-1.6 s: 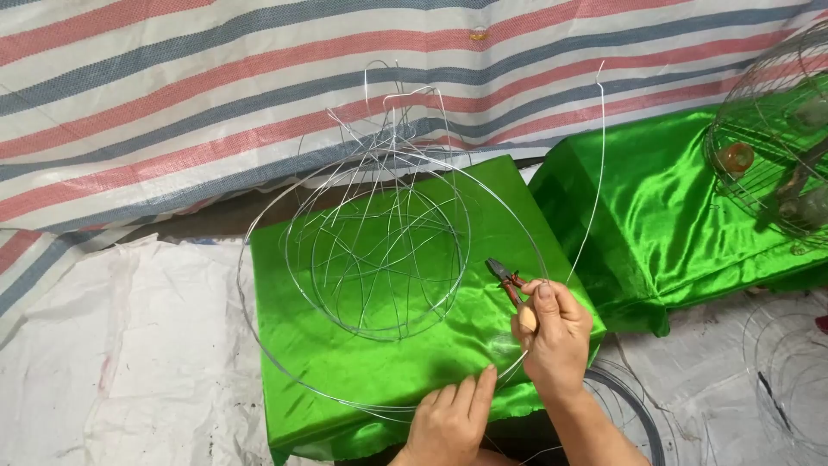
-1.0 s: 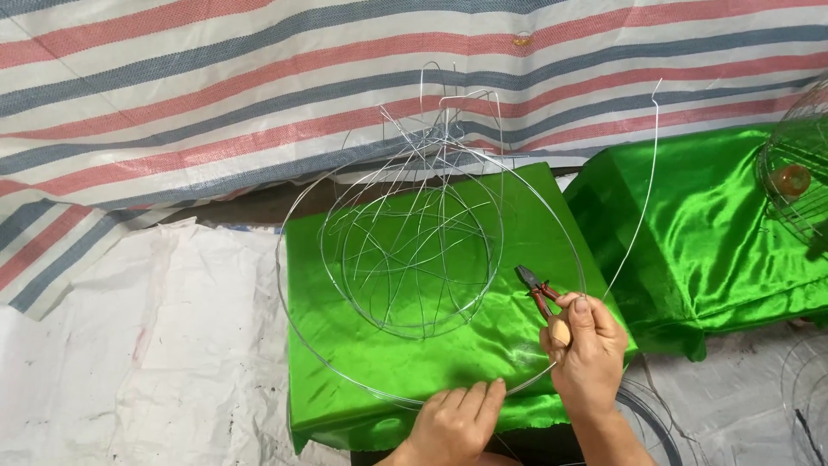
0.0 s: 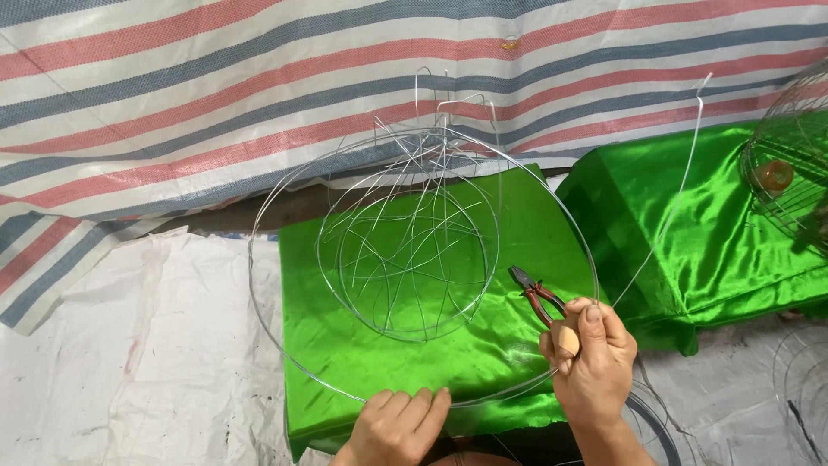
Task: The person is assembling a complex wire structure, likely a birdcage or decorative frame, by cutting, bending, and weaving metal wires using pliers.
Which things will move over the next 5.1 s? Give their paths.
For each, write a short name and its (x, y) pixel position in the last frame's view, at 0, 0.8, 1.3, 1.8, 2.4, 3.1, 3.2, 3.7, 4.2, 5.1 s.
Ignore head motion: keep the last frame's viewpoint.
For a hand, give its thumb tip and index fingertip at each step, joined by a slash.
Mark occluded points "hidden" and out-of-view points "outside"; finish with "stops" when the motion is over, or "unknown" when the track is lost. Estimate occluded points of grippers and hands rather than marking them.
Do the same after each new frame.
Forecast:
large silver wire hoop: (423, 268) (401, 260) (404, 252) (374, 255) (376, 249) (398, 266) (386, 256) (376, 265) (424, 344) (427, 395)
left hand: (440, 397)/(446, 394) (390, 423)/(281, 413) (336, 384)/(342, 374) (296, 373)/(307, 367) (347, 377)/(378, 397) (278, 371)/(304, 368) (288, 374)/(311, 372) (292, 386)/(321, 391) (252, 392)/(231, 340) (372, 340)/(378, 351)
right hand: (590, 307)/(567, 312) (601, 309)/(574, 309) (560, 303)/(559, 269) (572, 314)/(577, 269) (555, 319)/(541, 334) (568, 286)/(555, 296) (566, 299)/(552, 307) (534, 290)/(525, 301) (518, 330)/(524, 353) (487, 326)/(491, 349)

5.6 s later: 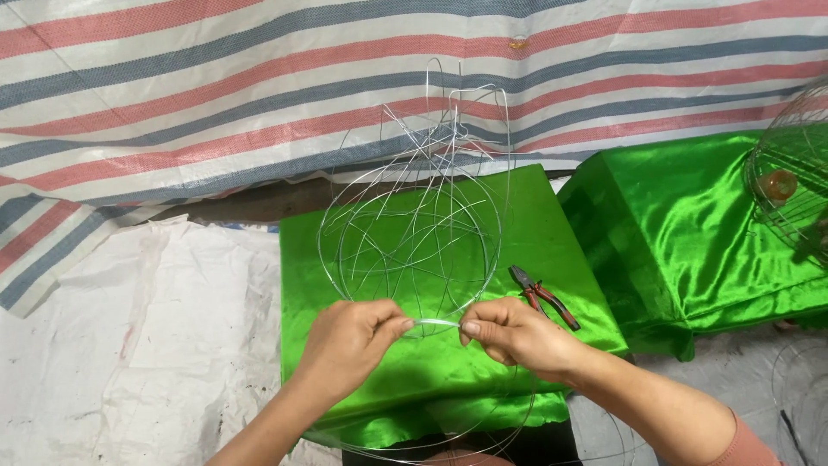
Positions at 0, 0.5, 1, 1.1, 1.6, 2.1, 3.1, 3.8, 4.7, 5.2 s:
large silver wire hoop: (420, 391) (386, 292) (348, 277) (356, 274) (388, 244) (364, 271) (346, 316) (372, 339) (327, 327) (350, 314)
left hand: (411, 320)/(402, 341) (482, 389)/(468, 355) (453, 367)/(456, 356) (455, 366)/(456, 358) (280, 418)/(253, 393) (237, 427)/(251, 404) (214, 404)/(225, 393) (227, 370)/(234, 341) (199, 419)/(235, 434) (248, 417)/(264, 408)
right hand: (465, 327)/(466, 347) (487, 279)/(480, 294) (484, 273)/(474, 286) (485, 275)/(477, 288) (541, 282)/(525, 299) (525, 282)/(515, 293) (501, 315)/(492, 331) (517, 308)/(505, 324) (490, 319)/(483, 339) (501, 321)/(489, 333)

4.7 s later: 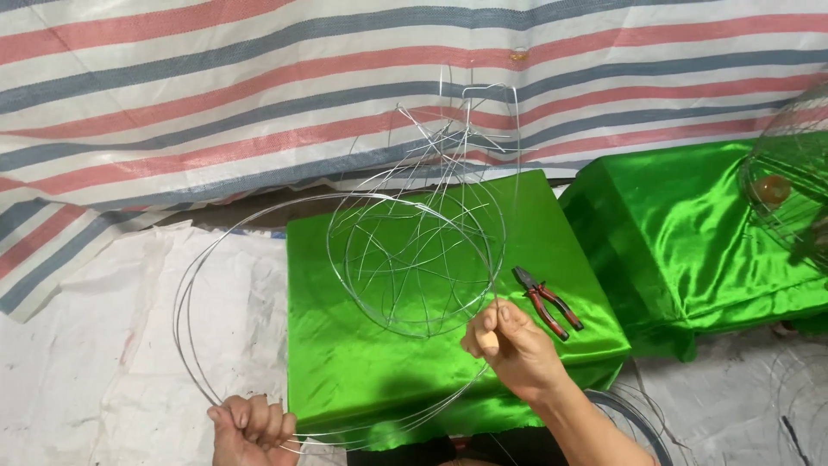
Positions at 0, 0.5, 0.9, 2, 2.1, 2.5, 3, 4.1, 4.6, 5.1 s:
large silver wire hoop: (336, 320) (358, 309) (367, 303) (448, 337) (451, 335) (461, 338) (459, 337) (434, 297) (466, 304) (454, 298)
left hand: (209, 412)/(243, 429) (256, 412)/(272, 403) (258, 404)/(270, 392) (303, 347)/(320, 356) (311, 341)/(326, 350) (328, 350)/(345, 359) (338, 326)/(353, 332) (308, 368)/(323, 371) (326, 378)/(341, 382) (320, 376)/(336, 379)
right hand: (497, 311)/(490, 331) (507, 316)/(495, 327) (512, 308)/(498, 317) (477, 225)/(458, 230) (478, 224)/(456, 230) (460, 237)/(444, 245) (462, 235)/(440, 244) (412, 416)/(404, 405) (481, 416)/(480, 409) (605, 343)/(578, 326)

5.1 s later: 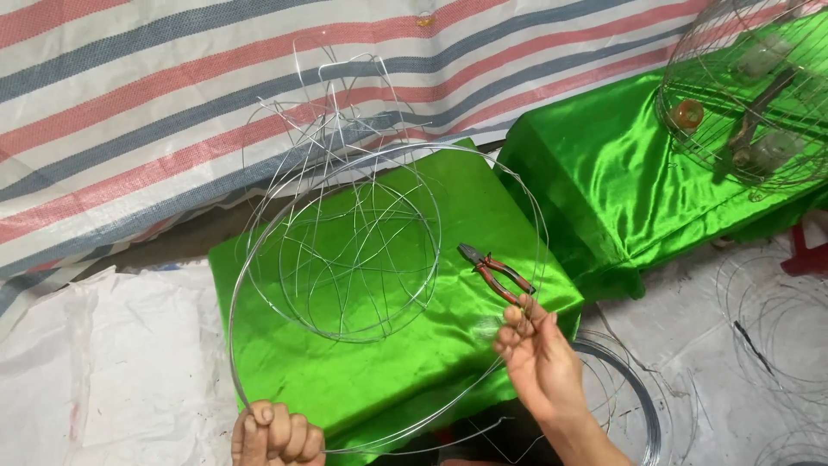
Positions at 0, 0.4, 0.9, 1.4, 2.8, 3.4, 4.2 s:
large silver wire hoop: (388, 300) (404, 308) (396, 330) (387, 343) (406, 312) (417, 314) (296, 252)
left hand: (253, 423)/(271, 422) (275, 421)/(289, 421) (271, 426)/(285, 423) (263, 434)/(277, 430) (289, 423)/(309, 418) (297, 413)/(316, 410) (206, 417)/(218, 416)
right hand: (551, 310)/(522, 299) (545, 313)/(528, 319) (538, 304)/(532, 335) (531, 290)/(517, 303) (416, 454)/(414, 438) (394, 439)/(383, 431) (375, 401)/(358, 397)

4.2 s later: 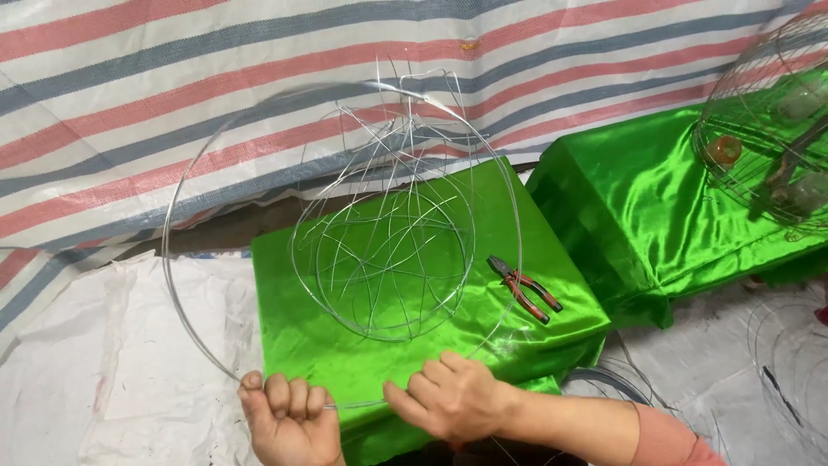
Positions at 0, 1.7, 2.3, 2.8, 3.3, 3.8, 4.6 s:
large silver wire hoop: (343, 246) hidden hidden (336, 380) (454, 396) (453, 403) (448, 417)
right hand: (407, 393)/(390, 387) (364, 435)/(352, 426) (368, 447)/(359, 438) (477, 323)/(463, 325) (468, 391)/(458, 369) (422, 367)/(416, 353) (422, 388)/(422, 381)

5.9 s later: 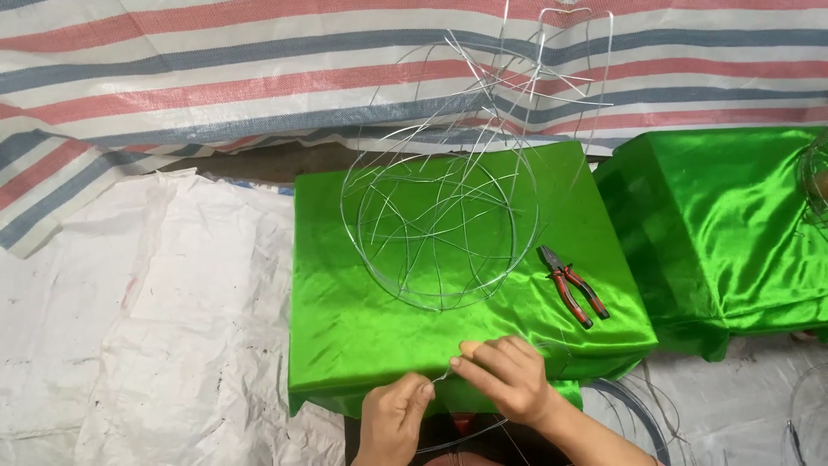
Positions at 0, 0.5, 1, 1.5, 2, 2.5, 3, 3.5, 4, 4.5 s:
large silver wire hoop: (481, 395) (477, 393) (485, 389) (489, 391) (487, 391) (487, 390) (224, 415) (330, 381) (323, 392) (327, 378)
red and black pliers: (565, 278) (565, 278) (565, 278) (565, 278) (565, 278) (565, 278) (572, 279) (470, 424) (372, 427) (403, 435)
left hand: (429, 386)/(431, 402) (425, 384)/(427, 407) (430, 385)/(443, 376) (432, 388)/(446, 380) (441, 386)/(453, 380) (436, 384)/(451, 379) (361, 422)/(375, 400) (377, 462)/(379, 445) outside (367, 439)/(378, 434)
right hand: (466, 368)/(454, 359) (440, 368)/(447, 365) (476, 382)/(474, 376) (451, 380)/(444, 378) (458, 393)/(460, 388) (579, 303)/(591, 300) (579, 300)/(587, 300) (475, 458)/(471, 456) (380, 454)/(370, 448) outside

